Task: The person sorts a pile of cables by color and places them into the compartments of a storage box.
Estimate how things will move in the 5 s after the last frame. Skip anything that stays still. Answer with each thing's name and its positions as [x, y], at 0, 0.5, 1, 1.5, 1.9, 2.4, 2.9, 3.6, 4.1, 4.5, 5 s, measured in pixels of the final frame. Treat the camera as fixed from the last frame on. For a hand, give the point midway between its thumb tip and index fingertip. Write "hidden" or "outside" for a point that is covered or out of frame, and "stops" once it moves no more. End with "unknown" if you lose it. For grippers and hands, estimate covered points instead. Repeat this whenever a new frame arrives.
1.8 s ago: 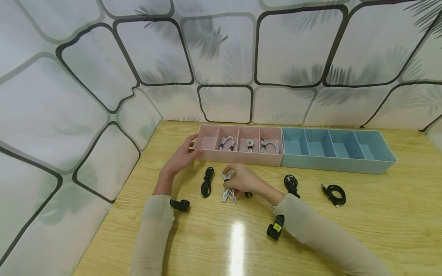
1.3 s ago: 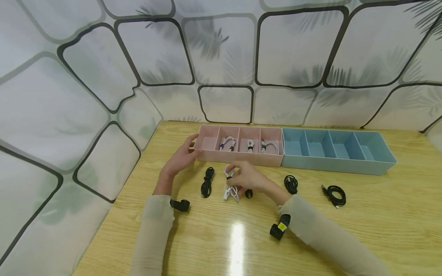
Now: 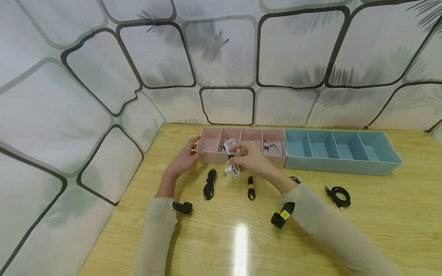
bundled white cable: [231, 158] [228, 148] [224, 141] [223, 140] [221, 140] [218, 138] [216, 139] [213, 136] stops
right hand: [229, 156] [226, 146] [223, 136] [222, 134] [220, 134] stops

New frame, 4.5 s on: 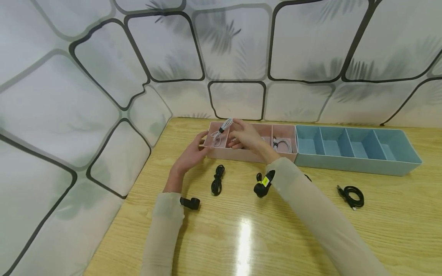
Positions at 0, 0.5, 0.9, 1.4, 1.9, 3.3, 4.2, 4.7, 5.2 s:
slim bundled black cable: [218, 180] [218, 180] [218, 180] [218, 180] [218, 180] [217, 181] [224, 182] [230, 179] [255, 162]
right hand: [232, 126] [228, 126] [225, 126] [224, 127] [227, 126] [212, 173] [223, 180] [230, 174] [258, 158]

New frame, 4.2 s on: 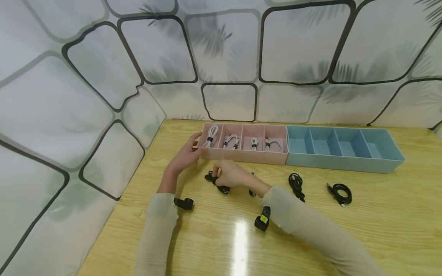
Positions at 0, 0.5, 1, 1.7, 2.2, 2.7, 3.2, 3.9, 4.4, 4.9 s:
slim bundled black cable: [218, 182] [223, 179] [247, 162] [298, 134] [302, 137] [303, 139] [300, 145] stops
right hand: [216, 180] [223, 174] [250, 158] [302, 131] [305, 135] [306, 136] [306, 136] [312, 134] [308, 142] [299, 161]

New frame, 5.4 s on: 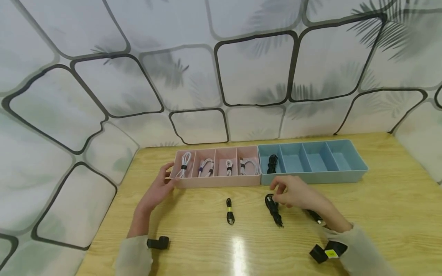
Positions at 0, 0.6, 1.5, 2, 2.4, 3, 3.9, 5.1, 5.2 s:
thick bundled black cable: [274, 209] [274, 210] [273, 209] [274, 207] [274, 206] [274, 203] [279, 189] [293, 162] [294, 160]
right hand: [270, 194] [270, 202] [269, 204] [270, 203] [267, 206] [270, 201] [276, 184] [295, 157] [296, 155]

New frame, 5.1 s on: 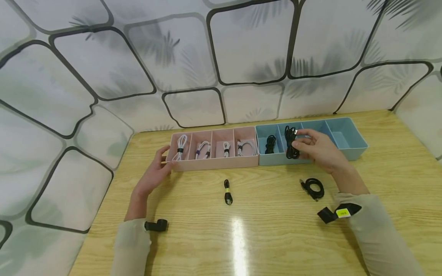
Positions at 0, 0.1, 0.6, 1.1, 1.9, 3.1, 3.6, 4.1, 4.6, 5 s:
thick bundled black cable: [291, 143] [292, 141] [298, 138] [300, 136] [300, 136] [294, 142] stops
right hand: [294, 137] [295, 136] [302, 131] [305, 130] [306, 129] [307, 129] [309, 127] [317, 126] [314, 162] [314, 178]

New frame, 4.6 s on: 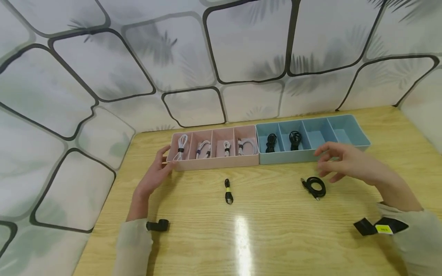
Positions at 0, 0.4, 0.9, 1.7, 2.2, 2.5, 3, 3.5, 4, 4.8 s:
round coiled black cable: [315, 187] [315, 187] [315, 188] [313, 181] [314, 171] [316, 163] [327, 148] [337, 142] [337, 138] [337, 137]
right hand: [315, 160] [315, 177] [316, 184] [313, 176] [316, 165] [319, 158] [329, 143] [337, 136] [340, 134] [340, 132]

